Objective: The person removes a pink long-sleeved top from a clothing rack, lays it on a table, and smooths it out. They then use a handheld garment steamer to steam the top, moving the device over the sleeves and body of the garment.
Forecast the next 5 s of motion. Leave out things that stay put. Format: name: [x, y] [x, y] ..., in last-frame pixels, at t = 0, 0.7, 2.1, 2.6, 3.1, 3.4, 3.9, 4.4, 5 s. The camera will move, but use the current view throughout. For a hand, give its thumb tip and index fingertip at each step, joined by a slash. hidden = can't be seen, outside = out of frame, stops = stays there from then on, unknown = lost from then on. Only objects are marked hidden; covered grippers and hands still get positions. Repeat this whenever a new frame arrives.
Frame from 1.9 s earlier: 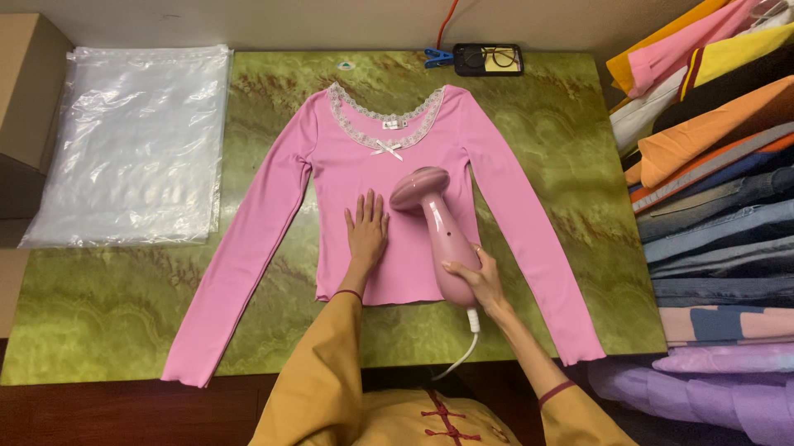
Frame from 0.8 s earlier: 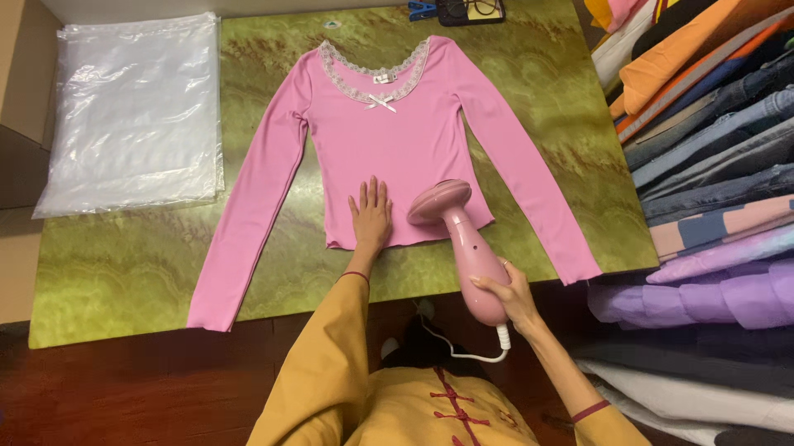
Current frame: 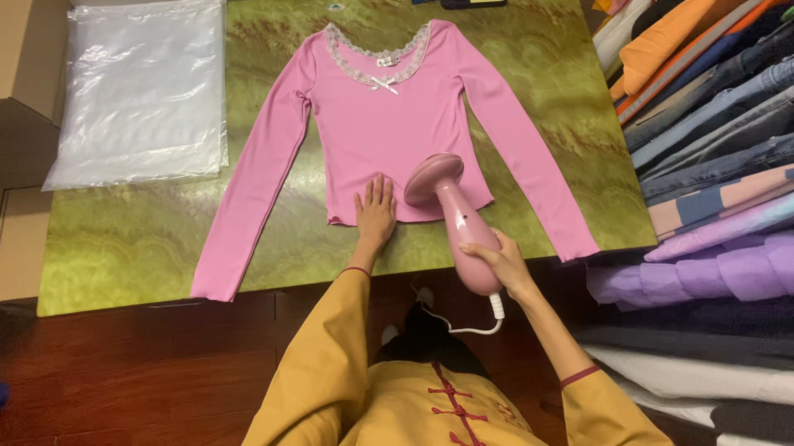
pink handheld garment steamer: [460, 219] [457, 225] [481, 168] [471, 173] [491, 219] [504, 231] [489, 220] [532, 232] [584, 195]
left hand: [394, 200]/[390, 181] [399, 190]/[394, 172] [422, 146]/[418, 132] [416, 162]/[404, 149] [416, 178]/[405, 165] [422, 190]/[416, 171] [413, 192]/[409, 173] [428, 189]/[413, 173] [449, 181]/[428, 168]
right hand: [456, 250]/[467, 234] [460, 258]/[472, 236] [480, 197]/[490, 183] [472, 201]/[480, 188] [495, 247]/[503, 230] [512, 261]/[518, 241] [503, 253]/[504, 229] [550, 263]/[545, 238] [601, 219]/[589, 210]

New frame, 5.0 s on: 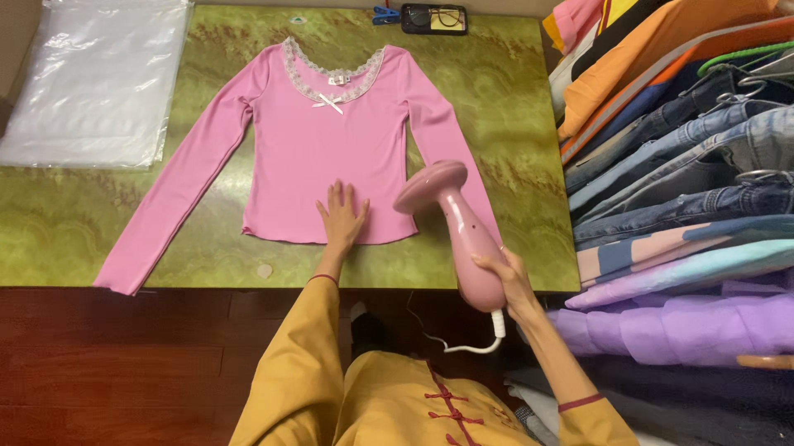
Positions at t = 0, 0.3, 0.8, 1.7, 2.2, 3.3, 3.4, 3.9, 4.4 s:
pink handheld garment steamer: [465, 232] [468, 156] [441, 94] [424, 84] [423, 48] [486, 185] [485, 183] [478, 196] [524, 258]
left hand: [367, 201]/[351, 185] [402, 157]/[397, 139] [419, 126]/[409, 98] [409, 101]/[392, 69] [412, 108]/[392, 73] [413, 115]/[411, 97] [413, 117]/[410, 98] [424, 150]/[425, 132] [427, 153]/[426, 132]
right hand: [472, 259]/[473, 248] [470, 183]/[477, 178] [435, 114]/[450, 112] [417, 104]/[436, 100] [411, 65]/[429, 71] [492, 208]/[503, 196] [490, 206]/[502, 193] [484, 222]/[492, 207] [533, 290]/[541, 270]

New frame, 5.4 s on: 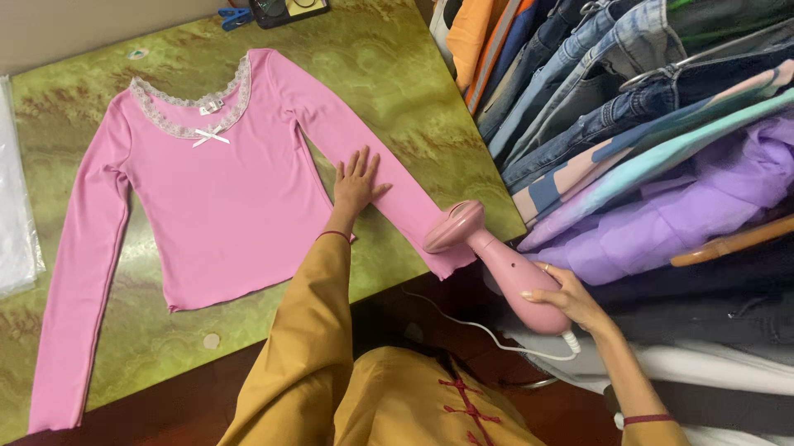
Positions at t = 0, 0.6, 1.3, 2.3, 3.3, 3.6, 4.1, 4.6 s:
pink handheld garment steamer: [502, 264] [485, 268] [500, 271] [522, 259] [225, 230] [196, 231] [182, 185] [197, 263]
left hand: [389, 186]/[378, 156] [415, 212]/[406, 182] [401, 196]/[392, 169] [428, 223]/[420, 196] [233, 215]/[230, 217] [199, 218]/[203, 217] [182, 167]/[191, 176] [204, 250]/[207, 253]
right hand: [520, 296]/[517, 267] [500, 297]/[497, 267] [520, 306]/[517, 282] [546, 291]/[540, 281] [274, 221]/[271, 215] [257, 215]/[254, 190] [264, 217]/[253, 190] [264, 216]/[258, 190]

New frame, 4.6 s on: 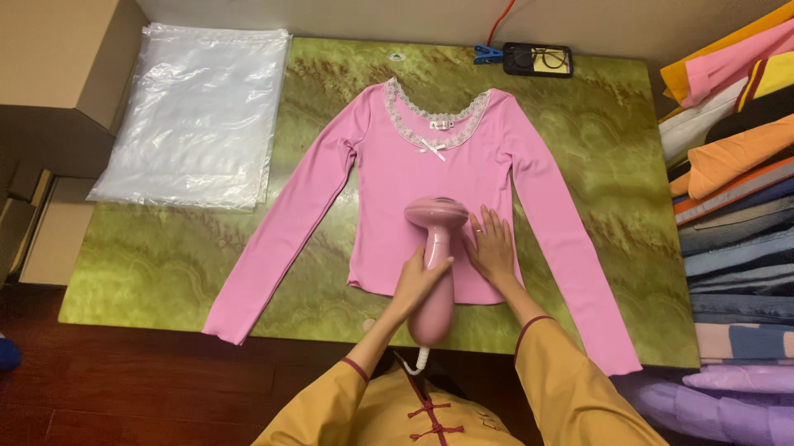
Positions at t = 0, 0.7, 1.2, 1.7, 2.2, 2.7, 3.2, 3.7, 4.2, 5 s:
pink handheld garment steamer: [434, 265] [454, 274] [446, 326] [449, 327] [439, 351] [434, 224] [408, 199] [394, 205] [378, 215] [399, 262]
left hand: [456, 260]/[436, 257] [477, 267]/[455, 266] [467, 321]/[451, 317] [469, 326]/[452, 320] [467, 344]/[446, 334] [452, 217]/[439, 220] [424, 190]/[413, 190] [413, 194]/[401, 195] [395, 205]/[383, 203] [422, 254]/[410, 247]
right hand: [464, 237]/[470, 213] [500, 268]/[498, 245] [497, 288]/[500, 266] [499, 293]/[502, 273] [502, 297]/[504, 280] [503, 264]/[501, 254] [452, 183]/[439, 159] [436, 163]/[422, 145] [486, 194]/[489, 174] [465, 209]/[468, 189]

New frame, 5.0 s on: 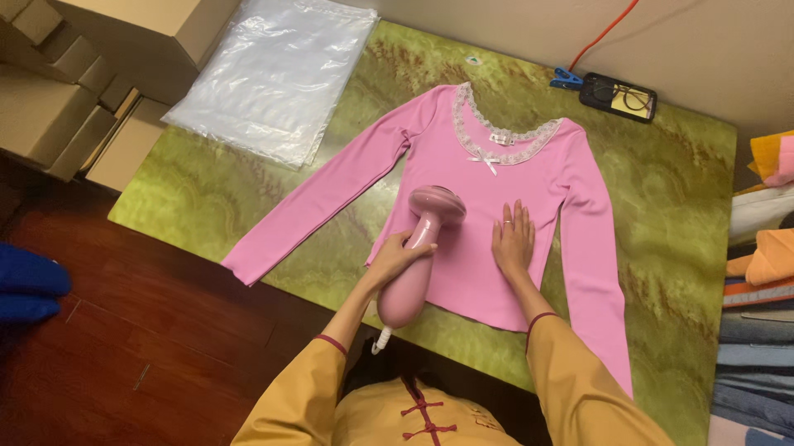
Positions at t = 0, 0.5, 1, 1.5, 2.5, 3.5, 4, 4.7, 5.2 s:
pink handheld garment steamer: [416, 253] [452, 258] [407, 311] [422, 300] [393, 310] [373, 312] [397, 290] [415, 203] [399, 219]
left hand: [440, 251]/[431, 242] [476, 259]/[463, 251] [427, 315]/[422, 300] [442, 302]/[434, 292] [407, 307]/[405, 297] [389, 316]/[386, 300] [415, 290]/[408, 280] [433, 200]/[423, 198] [418, 212]/[409, 212]
right hand: [497, 224]/[506, 206] [504, 279]/[516, 260] [506, 284]/[517, 263] [498, 297]/[511, 277] [493, 303]/[495, 284] [493, 303]/[495, 283] [445, 285]/[450, 260] [430, 284]/[434, 256] [454, 233]/[463, 213]

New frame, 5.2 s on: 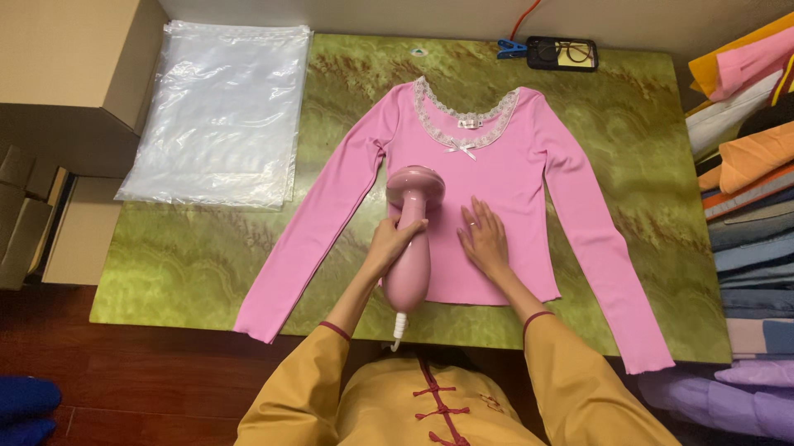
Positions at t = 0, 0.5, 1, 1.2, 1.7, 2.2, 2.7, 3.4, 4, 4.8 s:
pink handheld garment steamer: [409, 235] [422, 181] [409, 223] [406, 215] [410, 195] [394, 181] [386, 161] [420, 127] [412, 108] [417, 108]
left hand: [429, 225]/[415, 225] [442, 165]/[429, 177] [425, 205]/[413, 212] [423, 198]/[409, 203] [421, 176]/[410, 185] [400, 161]/[394, 170] [394, 143]/[388, 154] [436, 108]/[422, 121] [430, 89]/[417, 102] [435, 92]/[421, 103]
right hand: [459, 231]/[462, 209] [460, 230]/[466, 204] [429, 254]/[421, 229] [455, 219]/[457, 194] [523, 179]/[532, 160] [432, 158]/[411, 134] [450, 131]/[450, 114] [462, 158]/[468, 141] stops

